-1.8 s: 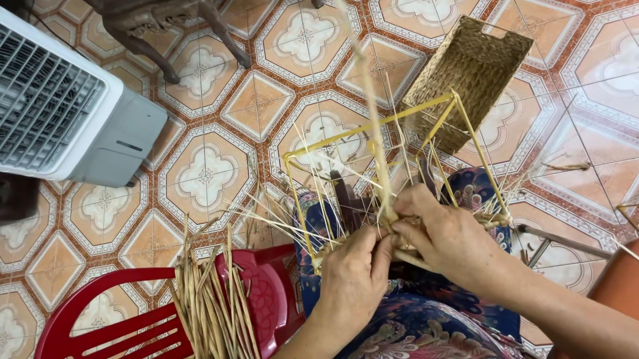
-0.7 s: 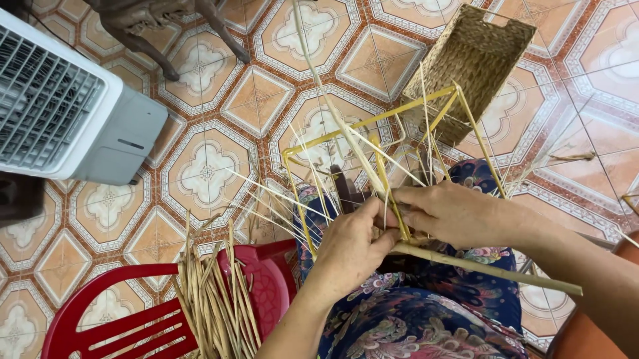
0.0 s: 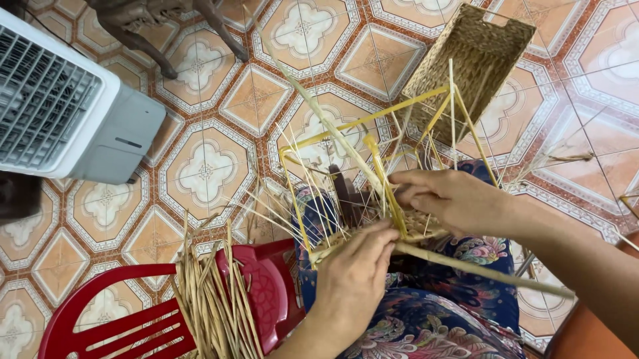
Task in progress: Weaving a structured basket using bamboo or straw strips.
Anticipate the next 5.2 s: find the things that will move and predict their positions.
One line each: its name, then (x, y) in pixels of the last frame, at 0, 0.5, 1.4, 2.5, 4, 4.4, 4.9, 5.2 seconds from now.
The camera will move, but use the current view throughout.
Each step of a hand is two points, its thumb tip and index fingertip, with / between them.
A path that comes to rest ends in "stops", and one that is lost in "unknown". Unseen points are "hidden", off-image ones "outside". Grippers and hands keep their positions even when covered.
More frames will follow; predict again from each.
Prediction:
left hand: (391, 246)/(389, 235) (392, 245)/(387, 240) (399, 238)/(395, 227) (384, 230)/(378, 218) (397, 253)/(394, 237) (407, 253)/(415, 235) (391, 259)/(409, 238) (417, 266)/(421, 248)
right hand: (410, 204)/(394, 183) (426, 218)/(421, 211) (435, 208)/(420, 198) (541, 250)/(513, 242) (430, 252)/(431, 239) (466, 265)/(457, 255) (470, 297)/(465, 258) (470, 275)/(461, 250)

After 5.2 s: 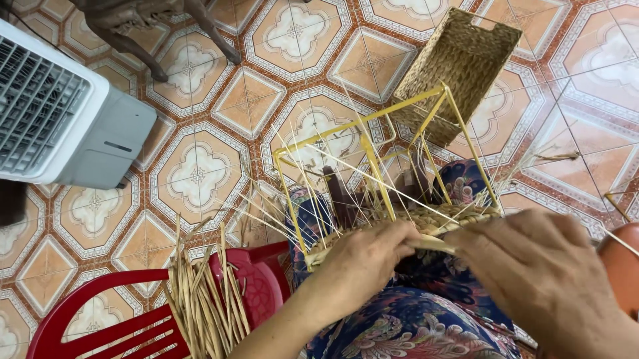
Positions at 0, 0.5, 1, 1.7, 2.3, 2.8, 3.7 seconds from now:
partly woven basket with yellow wire frame: (384, 179) (387, 180) (386, 183) (401, 182) (421, 187) (418, 194) (403, 199)
left hand: (413, 261)/(417, 243) (400, 235)/(401, 230) (416, 235)/(417, 226) (290, 241)/(297, 233) (340, 265)/(323, 250) (363, 266)/(351, 252) (354, 248)/(351, 245)
right hand: (465, 269)/(456, 244) (426, 240)/(425, 223) (479, 232)/(480, 206) (509, 211)/(511, 199) (524, 230)/(526, 228) unknown

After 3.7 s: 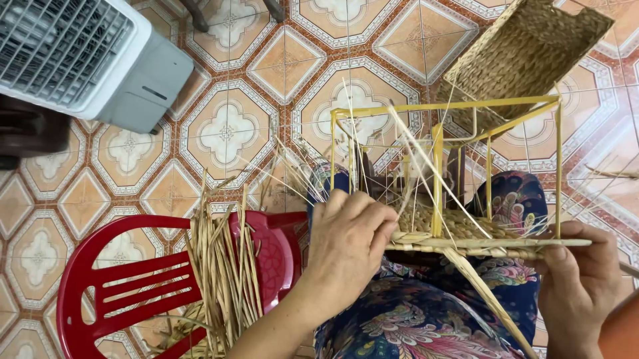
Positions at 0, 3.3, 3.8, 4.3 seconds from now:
partly woven basket with yellow wire frame: (444, 184) (439, 164) stops
long dried straw strip: hidden (214, 248) (587, 292) hidden
left hand: (395, 226)/(391, 223) (219, 239)/(226, 235) (476, 268)/(480, 243) (485, 217)/(488, 203)
right hand: (560, 245)/(564, 243) (604, 253)/(614, 228) (615, 340)/(604, 317) unknown

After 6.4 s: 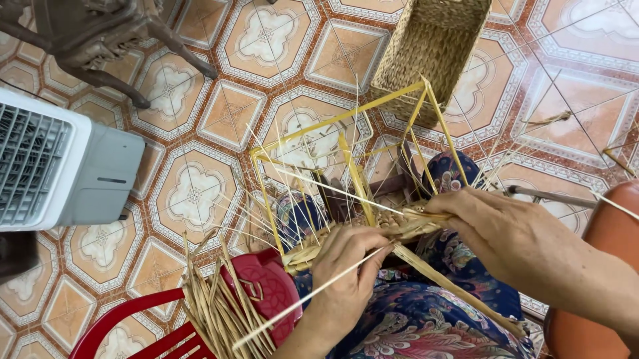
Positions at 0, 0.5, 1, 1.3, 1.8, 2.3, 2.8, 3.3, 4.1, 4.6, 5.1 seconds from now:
long dried straw strip: (479, 217) (531, 220) (511, 201) (508, 206) (529, 217) (478, 279) (567, 216) (537, 225) (514, 186) (464, 223) hidden
left hand: (388, 247)/(380, 240) (392, 259)/(386, 252) (387, 235)/(381, 228) (389, 236)/(386, 226) (402, 233)/(400, 224) (400, 237)/(403, 229) (405, 237)/(404, 229) (402, 234)/(403, 227) (415, 226)/(419, 211) (399, 218)/(407, 212) (423, 236)/(424, 224)
right hand: (451, 226)/(446, 210) (408, 239)/(398, 220) (411, 252)/(419, 234) (424, 286)/(427, 269) (451, 253)/(445, 227) (465, 232)/(439, 203) (423, 244)/(402, 211) (428, 229)/(417, 211) (441, 197)/(430, 194) (472, 246)/(473, 222) (478, 247)/(451, 219)

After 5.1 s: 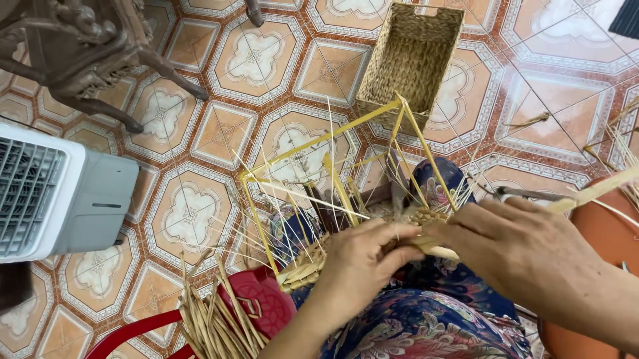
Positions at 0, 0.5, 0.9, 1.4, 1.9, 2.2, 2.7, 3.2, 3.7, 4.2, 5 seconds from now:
left hand: (412, 244)/(413, 232) (401, 240)/(400, 226) (406, 222)/(403, 215) (388, 242)/(382, 213) (413, 220)/(419, 209) (417, 226)/(423, 216) (417, 229)/(418, 223) (420, 220)/(422, 216) (426, 226)/(429, 225) (415, 214)/(417, 216) (429, 210)/(431, 205)
right hand: (467, 252)/(439, 225) (409, 236)/(403, 221) (449, 234)/(441, 230) (440, 230)/(440, 216) (455, 246)/(448, 229) (470, 255)/(460, 243) (455, 257)/(450, 229) (456, 195)/(442, 183) (450, 203)/(438, 201) (462, 206)/(458, 207) (469, 215)/(472, 206)

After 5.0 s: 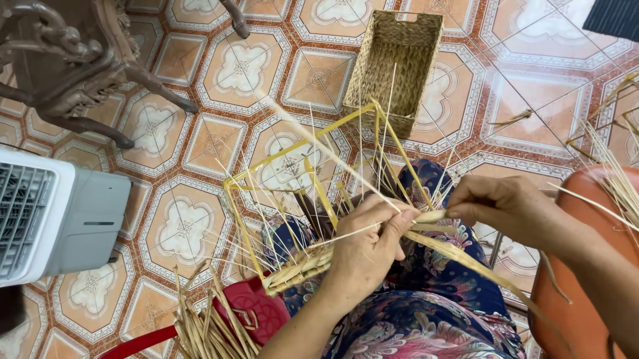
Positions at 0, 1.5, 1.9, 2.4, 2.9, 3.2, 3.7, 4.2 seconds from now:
partly woven basket with yellow wire frame: (329, 199) (327, 208) (329, 205) (331, 206) (327, 204) (328, 204) (321, 200) (276, 168)
left hand: (410, 216)/(413, 211) (427, 221)/(414, 225) (425, 201)/(414, 213) (433, 233)/(428, 211) (414, 213)/(419, 199) (414, 202)/(422, 196) (428, 193)/(414, 186) (242, 188)/(209, 184)
right hand: (451, 217)/(454, 208) (422, 197)/(419, 182) (424, 187)/(405, 165) (454, 189)/(443, 185) (570, 188)/(575, 185) (520, 230)/(495, 225) (434, 191)/(430, 184) (459, 163)/(446, 153)

